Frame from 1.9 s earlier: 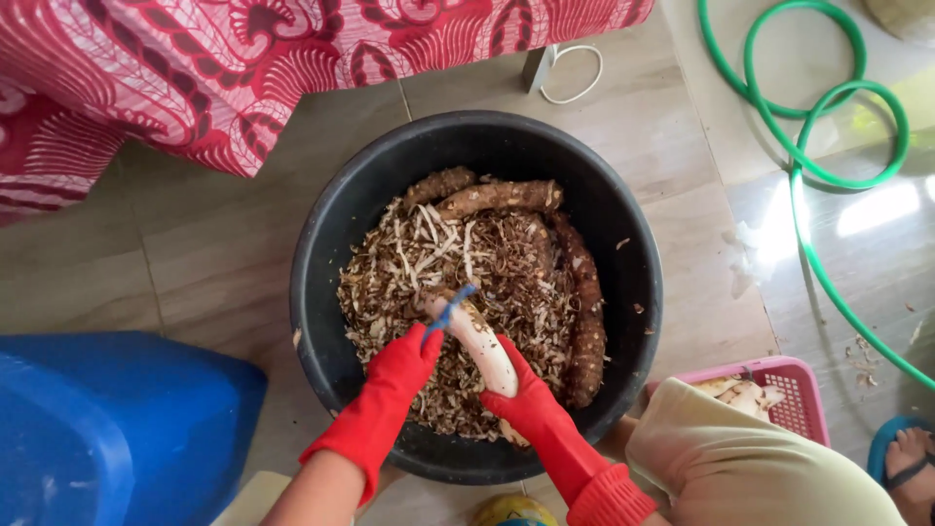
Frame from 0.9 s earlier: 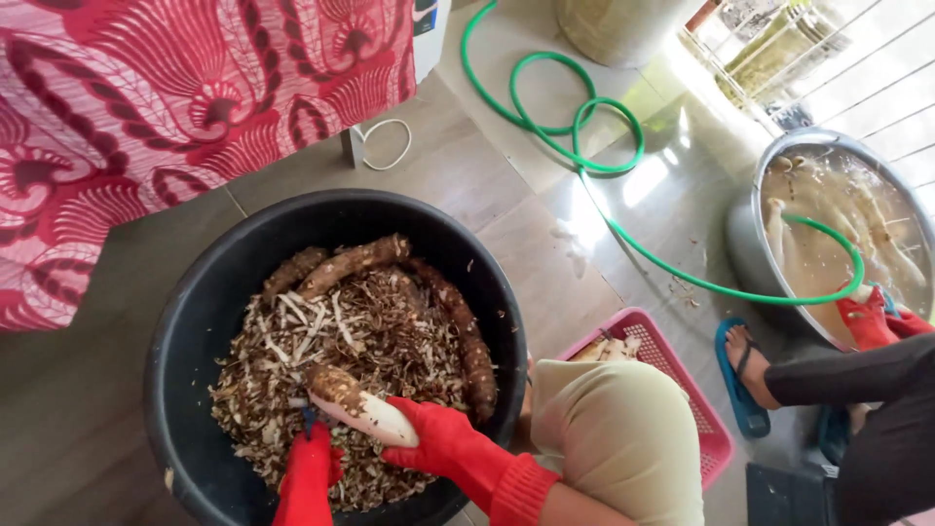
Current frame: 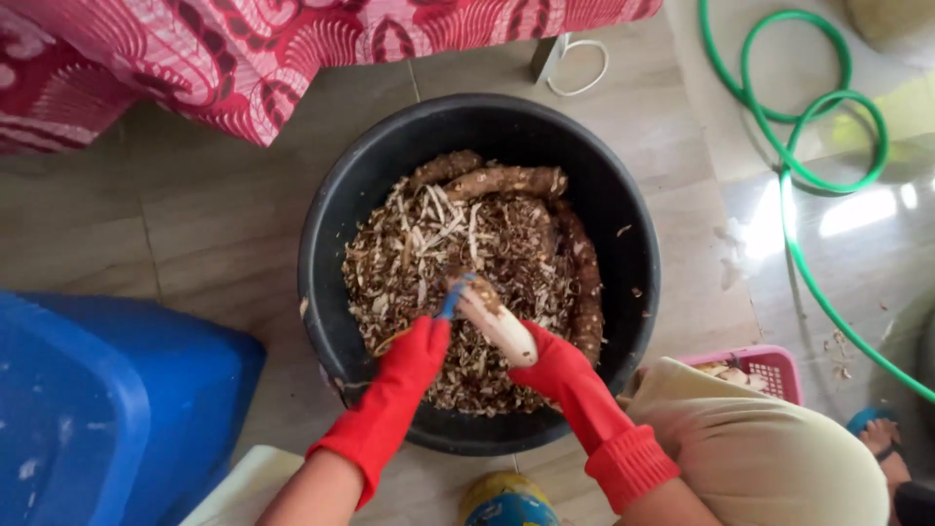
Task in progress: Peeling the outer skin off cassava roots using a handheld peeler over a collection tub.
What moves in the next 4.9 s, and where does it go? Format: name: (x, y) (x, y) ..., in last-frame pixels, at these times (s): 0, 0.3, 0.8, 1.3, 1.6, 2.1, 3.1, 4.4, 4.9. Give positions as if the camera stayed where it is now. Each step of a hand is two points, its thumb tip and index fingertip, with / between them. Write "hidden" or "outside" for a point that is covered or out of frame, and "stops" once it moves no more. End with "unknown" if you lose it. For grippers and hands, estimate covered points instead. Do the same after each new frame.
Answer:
long curved partly peeled cassava root: (510, 338) (513, 334) (512, 333) (508, 337) (500, 341) (501, 336) (500, 342) (499, 301) (503, 248)
blue peeler: (450, 302) (439, 285) (437, 274) (477, 311) (419, 292) (424, 281) (465, 323) (422, 329) (428, 299)
left hand: (442, 325)/(432, 334) (436, 301)/(431, 309) (432, 286)/(420, 294) (471, 319)/(450, 330) (414, 299)/(399, 309) (418, 296)/(404, 302) (456, 335)/(434, 347) (432, 308)/(437, 319) (448, 309)/(444, 309)
right hand: (510, 377)/(515, 326) (510, 380)/(522, 328) (512, 382)/(521, 326) (516, 382)/(517, 322) (517, 384)/(509, 324) (523, 371)/(514, 310) (522, 362)/(500, 322) (517, 313)/(552, 259) (548, 284)/(582, 276)

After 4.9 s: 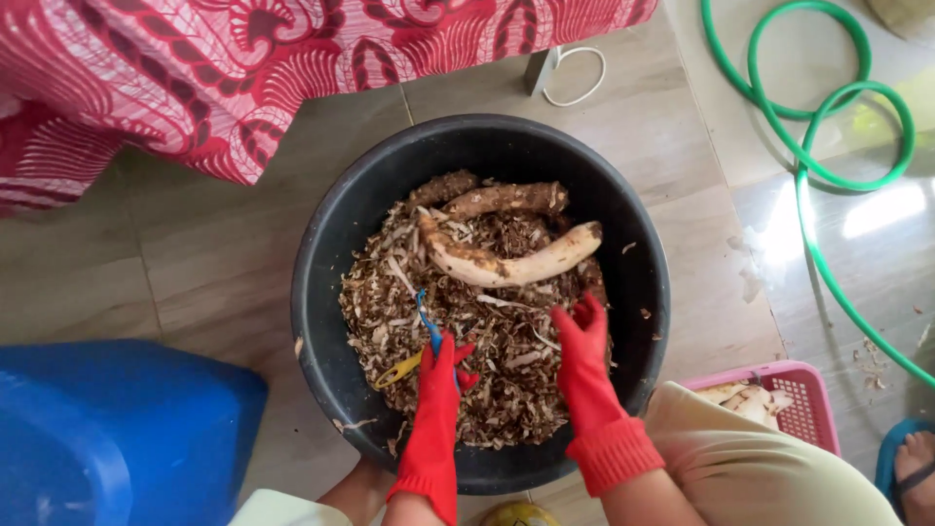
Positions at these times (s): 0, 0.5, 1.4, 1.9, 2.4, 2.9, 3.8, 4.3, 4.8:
long curved partly peeled cassava root: (504, 270) (502, 266) (535, 340) (523, 335) (516, 331) (504, 338) (502, 327) (523, 324) (534, 325)
blue peeler: (430, 324) (439, 355) (509, 339) (527, 337) (478, 323) (465, 303) (470, 312) (451, 295) (456, 297)
left hand: (451, 335)/(447, 333) (447, 376)/(451, 373) (501, 354)/(489, 368) (521, 359)/(505, 353) (476, 356)/(467, 359) (458, 312)/(445, 328) (465, 327)/(452, 343) (450, 307)/(439, 323) (462, 314)/(446, 330)
right hand: (551, 309)/(588, 296) (563, 231)/(571, 226) (559, 350)/(597, 318) (520, 369)/(548, 317) (514, 364)/(537, 320) (488, 420)/(490, 376) (498, 399)/(493, 360) (532, 329)/(555, 295) (547, 297)/(574, 283)

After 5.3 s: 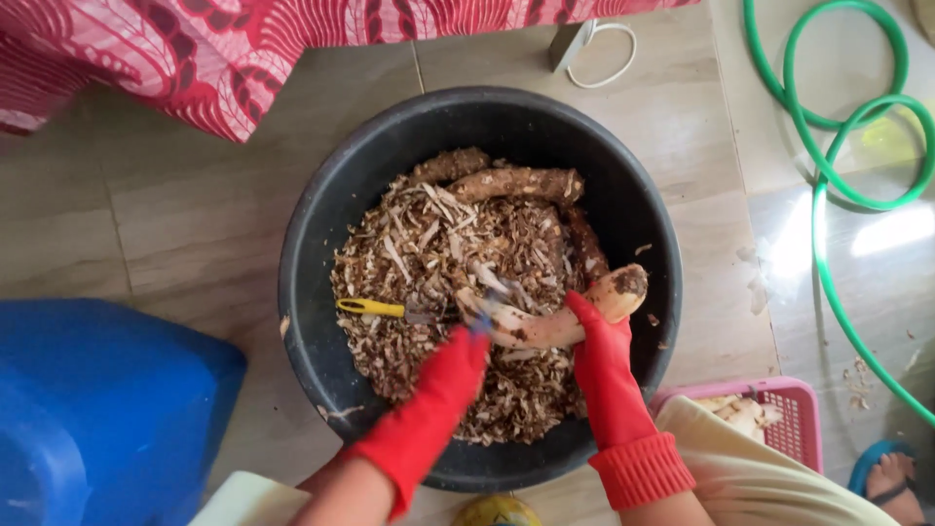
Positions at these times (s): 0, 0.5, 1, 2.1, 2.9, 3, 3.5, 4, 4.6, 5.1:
long curved partly peeled cassava root: (548, 330) (544, 335) (539, 341) (539, 319) (550, 335) (552, 336) (611, 342) (665, 441) (634, 456) (602, 495)
blue peeler: (484, 320) (495, 346) (428, 292) (436, 295) (438, 295) (454, 296) (452, 316) (462, 355) (499, 403) (466, 386)
left hand: (493, 344)/(478, 352) (487, 371)/(468, 371) (428, 305)/(415, 313) (438, 313)/(434, 322) (439, 314)/(436, 325) (453, 320)/(442, 327) (452, 343)/(445, 342) (464, 391)/(458, 381) (500, 434)/(477, 424) (465, 407)/(437, 395)
right hand: (568, 293)/(602, 283) (574, 295)/(597, 300) (595, 297)/(588, 319) (611, 291)/(581, 324) (557, 314)/(553, 315) (570, 312)/(568, 311) (612, 313)/(624, 300) (649, 419)/(685, 369) (578, 456)/(616, 426) outside/(583, 491)

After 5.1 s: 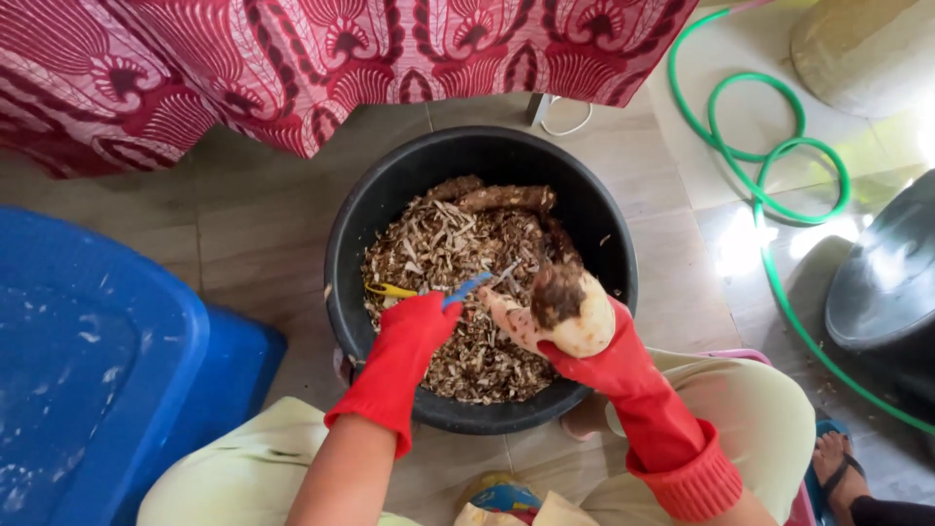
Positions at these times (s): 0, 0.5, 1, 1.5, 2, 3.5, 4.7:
long curved partly peeled cassava root: (546, 321) (527, 362) (530, 379) (501, 341) (509, 318) (503, 309) (507, 318)
blue peeler: (462, 292) (462, 273) (499, 279) (434, 300) (438, 317) (438, 317) (438, 302)
left hand: (460, 301)/(442, 309) (456, 290)/(440, 301) (487, 294)/(469, 308) (453, 326)/(447, 322) (535, 337)/(526, 324) (545, 352)/(547, 351) (444, 325)/(427, 317)
right hand: (518, 357)/(534, 318) (503, 396)/(488, 371) (505, 382)/(497, 394) (488, 350)/(482, 350) (516, 320)/(504, 310) (568, 406)/(560, 373) (499, 314)/(529, 313)

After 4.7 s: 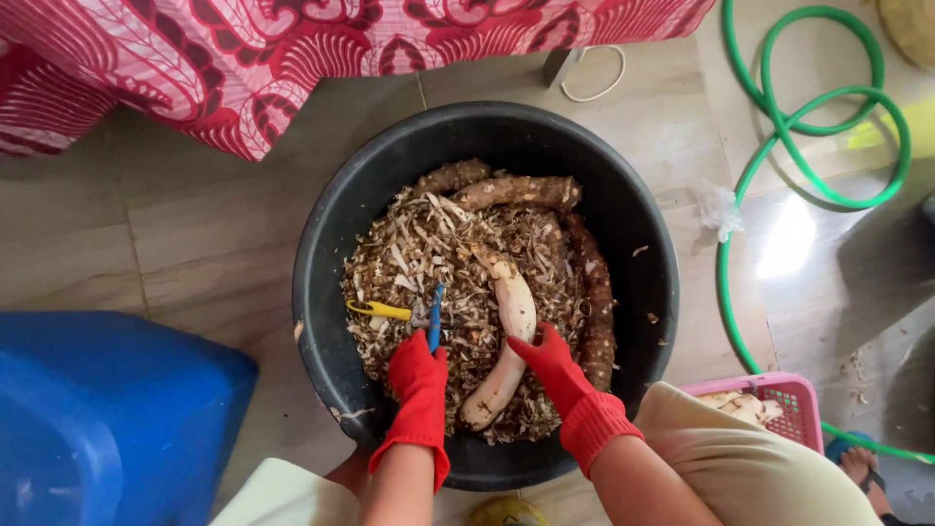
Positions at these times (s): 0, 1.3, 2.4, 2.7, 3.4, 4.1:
long curved partly peeled cassava root: (516, 336) (551, 339) (524, 382) (526, 392) (496, 397) (535, 400)
blue peeler: (435, 319) (525, 318) (437, 319) (449, 341) (435, 366) (439, 300)
left hand: (442, 345)/(422, 332) (508, 353)/(501, 320) (442, 357)/(435, 345) (441, 365)/(437, 359) (425, 406)/(418, 368) (447, 336)/(435, 327)
right hand: (507, 336)/(540, 326) (518, 376)/(545, 302) (499, 433)/(527, 343) (496, 444)/(525, 357) (483, 472)/(511, 374) (522, 421)/(519, 370)

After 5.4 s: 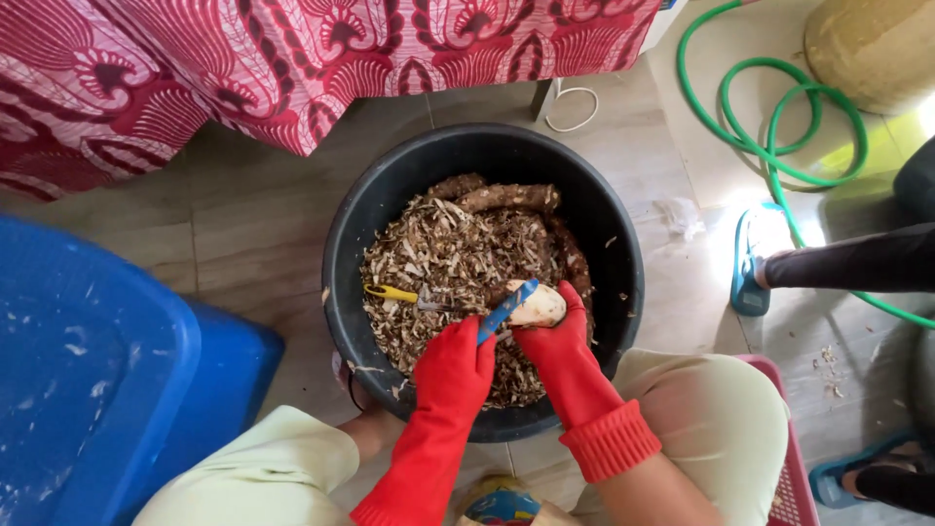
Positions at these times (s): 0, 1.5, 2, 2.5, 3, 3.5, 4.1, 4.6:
long curved partly peeled cassava root: (535, 305) (555, 297) (578, 264) (564, 258) (556, 255) (566, 250) (553, 260) (549, 260)
blue peeler: (503, 311) (455, 384) hidden hidden hidden hidden hidden hidden
yellow-handled metal peeler: (402, 297) (500, 279) (542, 242) (527, 219) (524, 222) (521, 233) (524, 215) (527, 235)
left hand: (492, 335)/(482, 328) (494, 305)/(499, 250) (529, 247)/(558, 185) (584, 275)/(537, 164) (573, 266)/(533, 181) (549, 264)/(550, 195) (568, 281)/(527, 163) (557, 284)/(531, 185)
right hand: (561, 282)/(541, 282) (579, 263)/(546, 265) (592, 217)/(542, 224) (588, 261)/(553, 264) (601, 283)/(569, 283) (602, 285)/(577, 281) (589, 289)/(574, 281) (577, 237)/(569, 228)

